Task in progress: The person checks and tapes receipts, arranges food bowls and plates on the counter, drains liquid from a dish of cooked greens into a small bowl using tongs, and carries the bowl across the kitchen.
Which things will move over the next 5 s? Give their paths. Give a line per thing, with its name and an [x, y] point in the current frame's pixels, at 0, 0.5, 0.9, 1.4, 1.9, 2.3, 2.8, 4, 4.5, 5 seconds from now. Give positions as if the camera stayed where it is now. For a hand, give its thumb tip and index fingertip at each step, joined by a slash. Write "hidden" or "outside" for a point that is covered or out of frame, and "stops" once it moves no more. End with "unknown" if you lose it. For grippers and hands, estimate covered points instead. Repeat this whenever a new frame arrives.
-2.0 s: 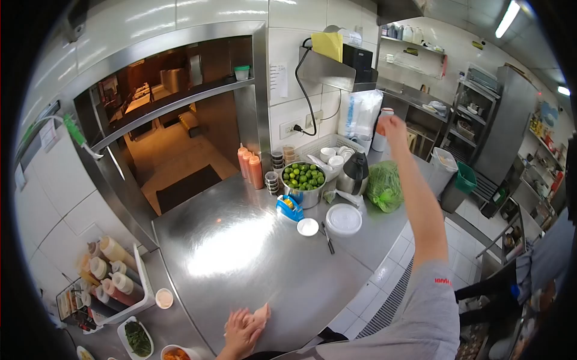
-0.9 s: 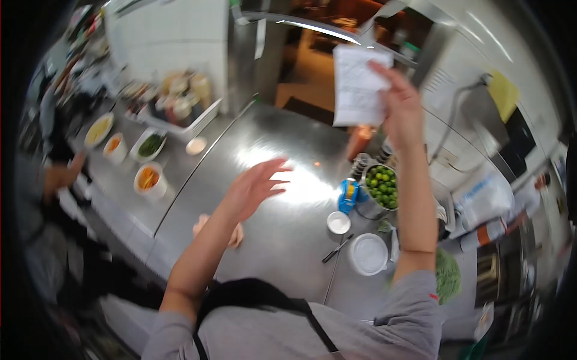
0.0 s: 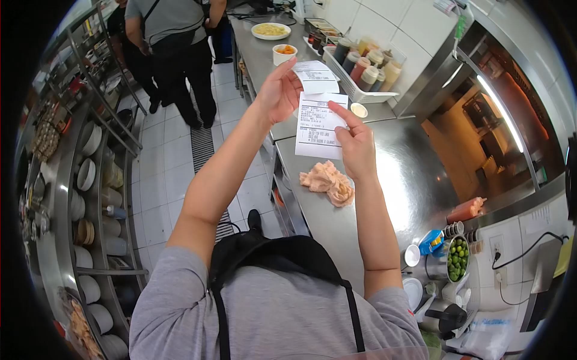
printed paper receipt: [321, 127] [248, 119] [207, 96] [238, 84] [271, 103] [355, 148] [390, 162] [398, 189] [397, 191] [413, 215]
printed paper receipt: [316, 77] [225, 53] [147, 80] [144, 79] hidden hidden hidden hidden hidden hidden
blue tape dispenser: [431, 242] [431, 242] [431, 242] [431, 242] [431, 242] [431, 242] [409, 210] [393, 209] [389, 213] [386, 215]
left hand: [292, 56]/[313, 67] [217, 50]/[223, 46] [141, 80]/[138, 81] [136, 75]/[134, 75] [256, 94]/[274, 85] [343, 165]/[359, 154] [394, 180]/[397, 164] [382, 226]/[403, 195] [381, 226]/[403, 196] [408, 216]/[406, 214]
right hand: [337, 129]/[329, 104] [262, 117]/[251, 100] [212, 94]/[207, 84] [243, 83]/[246, 73] [276, 119]/[281, 111] [409, 252]/[410, 255] [404, 218]/[413, 220] [388, 216]/[384, 218] [380, 221]/[377, 222] [437, 231]/[433, 226]

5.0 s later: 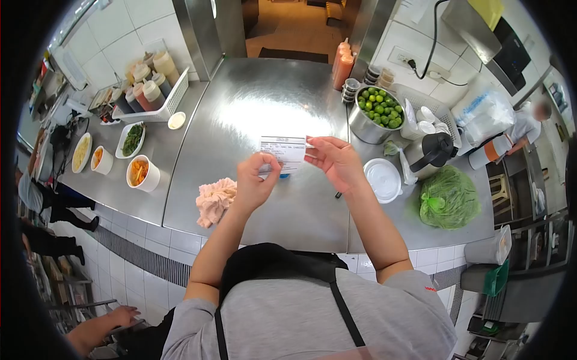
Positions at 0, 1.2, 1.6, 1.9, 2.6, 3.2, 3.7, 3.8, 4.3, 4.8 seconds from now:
printed paper receipt: [282, 155] [480, 77] hidden hidden hidden hidden hidden hidden hidden hidden
paper bowl of glazed chicken with scallion and chili: [101, 160] [101, 160] [101, 160] [101, 160] [101, 161] [93, 182] [67, 163] [66, 160] stops
paper bowl of red-orange stir-fry: [142, 173] [142, 173] [142, 173] [142, 173] [124, 186] [105, 157] [93, 142] stops
left hand: [279, 161]/[274, 164] [259, 196]/[254, 185] [208, 222]/[203, 217] [143, 240]/[141, 238] [85, 169]/[90, 173] [80, 183]/[84, 183] [56, 169]/[62, 162] [55, 165]/[62, 159] stops
right hand: [319, 138]/[311, 137] [489, 84]/[492, 75] [340, 98]/[344, 89] [167, 169]/[170, 171] [128, 180]/[129, 184] [106, 152]/[107, 155] [98, 98]/[102, 95] [101, 100]/[105, 96] [105, 99]/[110, 95] [107, 96]/[107, 95]

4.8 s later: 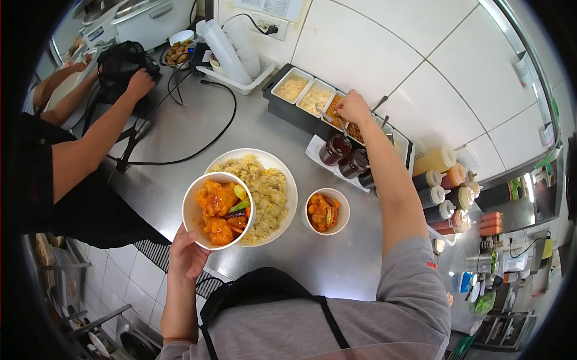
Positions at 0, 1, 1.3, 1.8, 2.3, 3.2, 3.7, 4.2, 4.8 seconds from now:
paper bowl of glazed chicken with scallion and chili: [218, 211] [189, 218] [156, 227] [271, 155] [310, 131] [310, 133] [300, 133] [284, 139] [243, 184]
metal spoon: [343, 125] [338, 138] [335, 148] hidden hidden [359, 126] [373, 136] [383, 144] [370, 173]
left hand: [194, 229]/[204, 205] [157, 249]/[173, 210] [126, 267]/[141, 219] [252, 175]/[250, 153] [304, 143]/[284, 134] [303, 143]/[284, 134] [289, 142]/[282, 135] [269, 156]/[268, 150] [221, 210]/[232, 191]
right hand: [338, 109]/[337, 106] [288, 177]/[286, 170] [211, 274]/[205, 267] [347, 113]/[348, 114] [359, 110]/[357, 111] [361, 124]/[351, 120] [351, 113]/[351, 113] [384, 137]/[377, 132] [379, 168]/[372, 161]

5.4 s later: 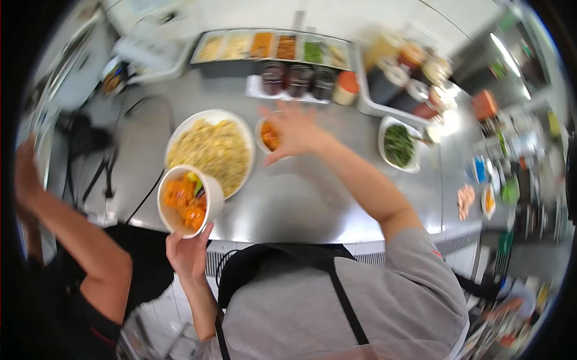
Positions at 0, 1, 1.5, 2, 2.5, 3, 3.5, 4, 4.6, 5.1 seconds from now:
pink cleaning cloth: [466, 201] [466, 201] [466, 201] [467, 199] [471, 231] [445, 229] [402, 233] [264, 166] [270, 171] [321, 273]
paper bowl of glazed chicken with scallion and chili: [189, 201] [444, 185] [449, 180] stops
paper bowl of red-orange stir-fry: [270, 135] [471, 191] [467, 183] stops
square white dish of chicken with orange slices: [489, 201] [489, 201] [489, 201] [489, 200] [485, 206] [455, 242] [415, 198] [386, 214] [356, 171] [356, 171]
left hand: [177, 228]/[182, 205] [443, 190]/[435, 183] [475, 206]/[478, 198] [470, 205]/[471, 198] [478, 234]/[477, 221] [447, 252]/[447, 237] [406, 219]/[408, 205] [288, 167]/[272, 162] [286, 173]/[278, 168] [317, 280]/[316, 259]
right hand: [272, 157]/[268, 106] [479, 200]/[488, 191] [485, 223]/[483, 222] [489, 212]/[488, 208] [492, 214]/[489, 206] [474, 235]/[467, 231] [444, 205]/[434, 189] [407, 214]/[398, 198] [381, 199]/[370, 192] [313, 275]/[300, 268]

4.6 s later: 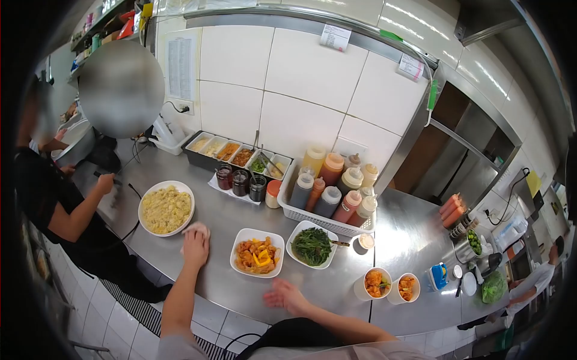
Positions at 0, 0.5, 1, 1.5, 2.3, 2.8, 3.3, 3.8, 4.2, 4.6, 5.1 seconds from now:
pink cleaning cloth: [197, 233] [198, 318] [221, 305] [214, 240] [287, 281] [294, 285] [296, 266] [298, 272] [286, 289] [274, 293] [270, 285]
square white dish of chicken with orange slices: [258, 253] [258, 253] [258, 253] [256, 254] [413, 217] [417, 224] stops
square white dish of cooked greens: [312, 246] [312, 246] [312, 246] [312, 246] [312, 246] [312, 246] [312, 246] [312, 247] [302, 262] [301, 262] [316, 260]
left hand: [206, 238]/[202, 231] [185, 309]/[194, 297] [218, 289]/[214, 285] [216, 231]/[215, 228] [269, 259]/[263, 259] [267, 265]/[258, 266] [273, 255]/[265, 250] [287, 246]/[282, 247] [260, 272]/[265, 273] [247, 277]/[238, 270] [252, 283]/[244, 273]
right hand: [274, 282]/[271, 278] [188, 309]/[182, 299] [224, 311]/[220, 304] [273, 265]/[270, 261] [426, 230]/[421, 229] [434, 228]/[435, 230] [417, 231]/[415, 233] [346, 282]/[337, 287] [317, 278]/[312, 276] [324, 271]/[318, 268] [346, 267]/[336, 267]

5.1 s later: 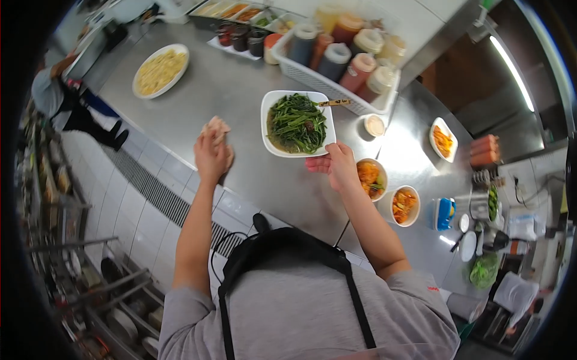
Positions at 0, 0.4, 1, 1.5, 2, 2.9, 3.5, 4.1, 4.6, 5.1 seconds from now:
pink cleaning cloth: [217, 137] [230, 137] [253, 231] [253, 231] [253, 231] [253, 231] hidden hidden hidden hidden
square white dish of cooked greens: [298, 123] [390, 139] [298, 164] [235, 195] [192, 195] [106, 93] [102, 76] [94, 76] [103, 71] [103, 73]
metal tongs: hidden hidden hidden hidden hidden [277, 8] outside [153, 50] stops
left hand: [221, 141]/[215, 128] [224, 141]/[215, 125] [233, 151]/[248, 144] [189, 202]/[196, 184] [159, 216]/[166, 196] [92, 121]/[98, 112] [93, 93]/[97, 88] [85, 88]/[89, 84] [92, 83]/[95, 80] [93, 83]/[96, 81]
right hand: [330, 141]/[319, 138] [423, 169]/[413, 161] [347, 171]/[331, 167] [277, 179]/[263, 176] [227, 173]/[216, 171] [267, 6]/[281, 4] outside [126, 26]/[128, 25] [154, 10]/[158, 7] [156, 8]/[158, 8]

